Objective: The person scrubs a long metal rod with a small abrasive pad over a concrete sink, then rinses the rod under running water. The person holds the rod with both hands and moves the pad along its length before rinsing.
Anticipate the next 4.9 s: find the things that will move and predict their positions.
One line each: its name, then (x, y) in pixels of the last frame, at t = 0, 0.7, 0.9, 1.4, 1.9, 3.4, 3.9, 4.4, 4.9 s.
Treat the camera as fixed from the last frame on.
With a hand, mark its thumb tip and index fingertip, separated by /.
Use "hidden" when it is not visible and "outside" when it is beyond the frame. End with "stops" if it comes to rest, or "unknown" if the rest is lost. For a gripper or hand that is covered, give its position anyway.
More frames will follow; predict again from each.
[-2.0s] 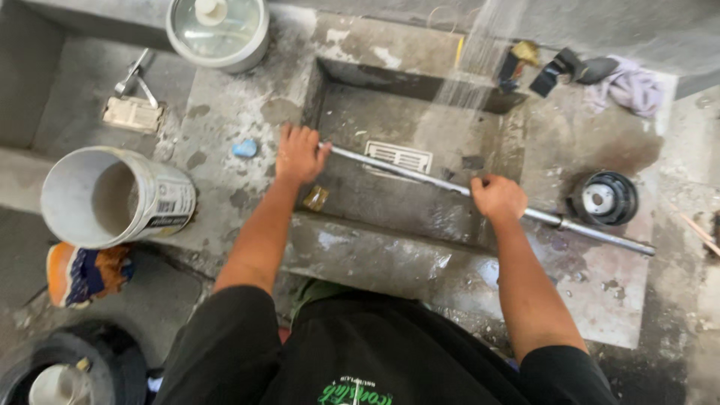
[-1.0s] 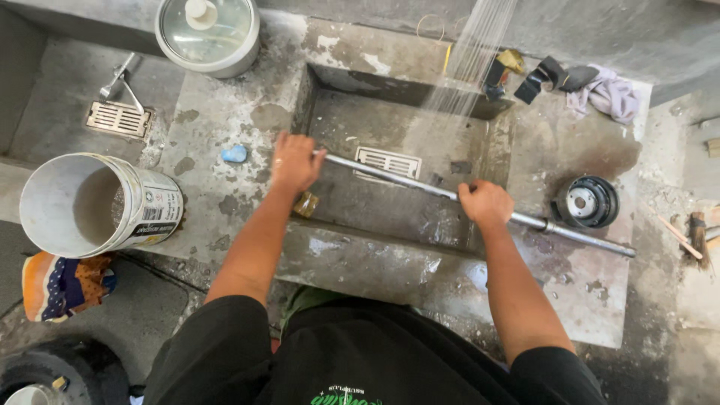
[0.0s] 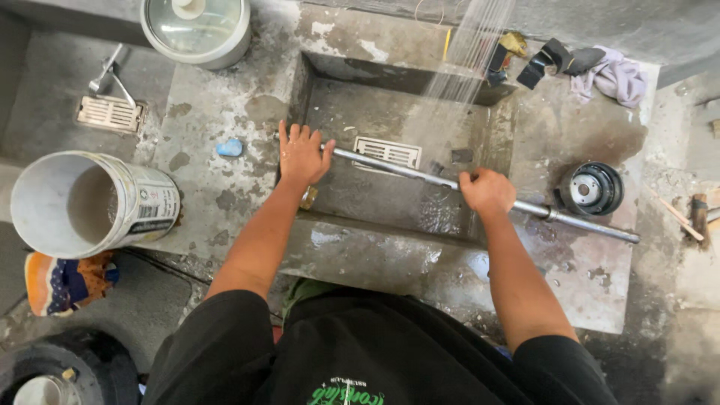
left hand: (337, 141)/(319, 135) (372, 169)/(359, 149) (330, 155)/(305, 133) (429, 186)/(433, 166) (344, 153)/(341, 148) (361, 160)/(345, 153) (416, 159)/(394, 168) (335, 142)/(318, 148) (391, 166)/(376, 162)

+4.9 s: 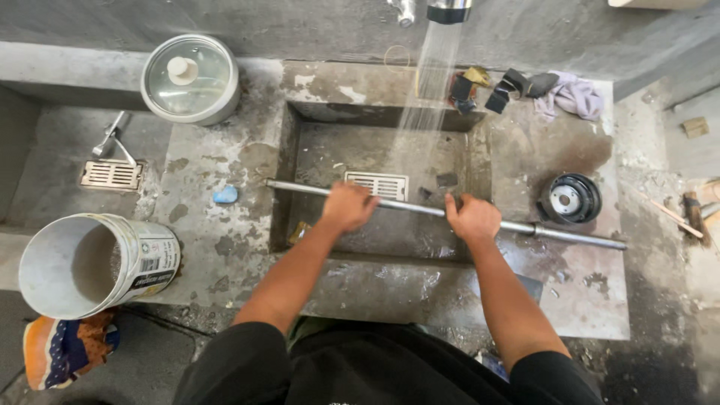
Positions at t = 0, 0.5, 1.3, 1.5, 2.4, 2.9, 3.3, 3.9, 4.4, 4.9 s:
small dark abrasive pad: hidden hidden hidden (416, 208) (426, 207) (432, 207) hidden hidden hidden hidden
left hand: (380, 195)/(366, 192) (374, 187)/(351, 199) (342, 181)/(322, 195) (425, 210)/(412, 202) (359, 210)/(350, 186) (444, 226)/(445, 199) (381, 197)/(373, 192) (296, 171)/(290, 168) (387, 201)/(383, 198) (313, 182)/(306, 185)

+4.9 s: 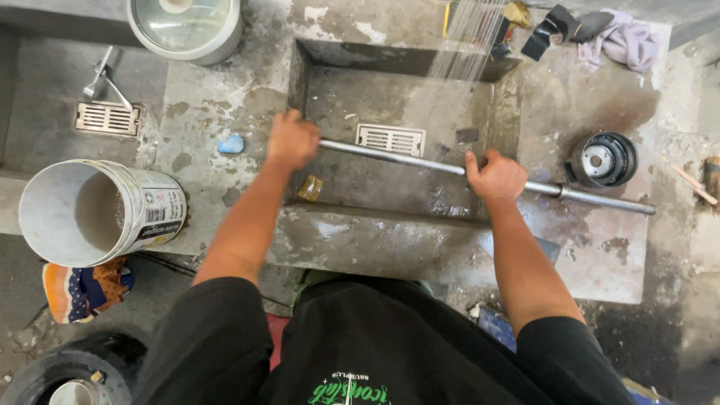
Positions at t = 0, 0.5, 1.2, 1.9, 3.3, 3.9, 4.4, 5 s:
left hand: (324, 134)/(317, 137) (400, 148)/(390, 149) (328, 132)/(318, 132) (335, 142)/(326, 135) (380, 151)/(369, 147) (389, 156)/(377, 144) (389, 156)/(376, 143) (324, 139)/(316, 131)
right hand: (463, 147)/(483, 160) (464, 144)/(482, 159) (464, 146)/(483, 159) (464, 149)/(483, 159) (465, 148)/(482, 159) (427, 27)/(454, 9) unknown

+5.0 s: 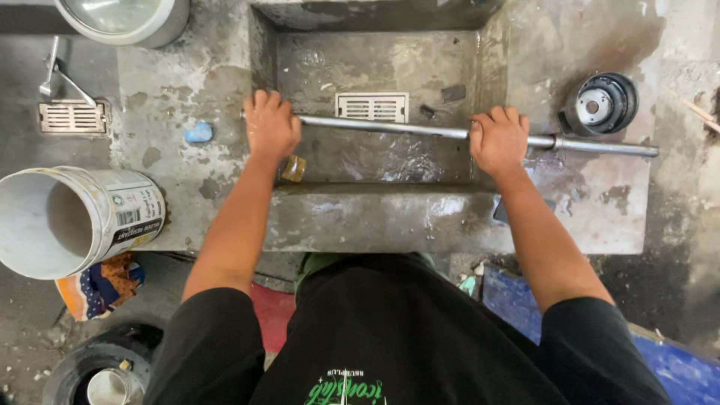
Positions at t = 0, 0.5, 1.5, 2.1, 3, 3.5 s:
long metal rod: (452, 133) (458, 135) (438, 150) (324, 117) (333, 125) (336, 127)
left hand: (300, 114)/(291, 105) (420, 132)/(410, 123) (439, 146)/(422, 142) (323, 93)/(310, 110) (445, 132)/(442, 105) (429, 131)/(431, 112)
right hand: (471, 117)/(470, 112) (470, 120)/(474, 117) (511, 151)/(517, 135) (488, 122)/(493, 110) (474, 99)/(471, 89) (459, 100)/(455, 91)

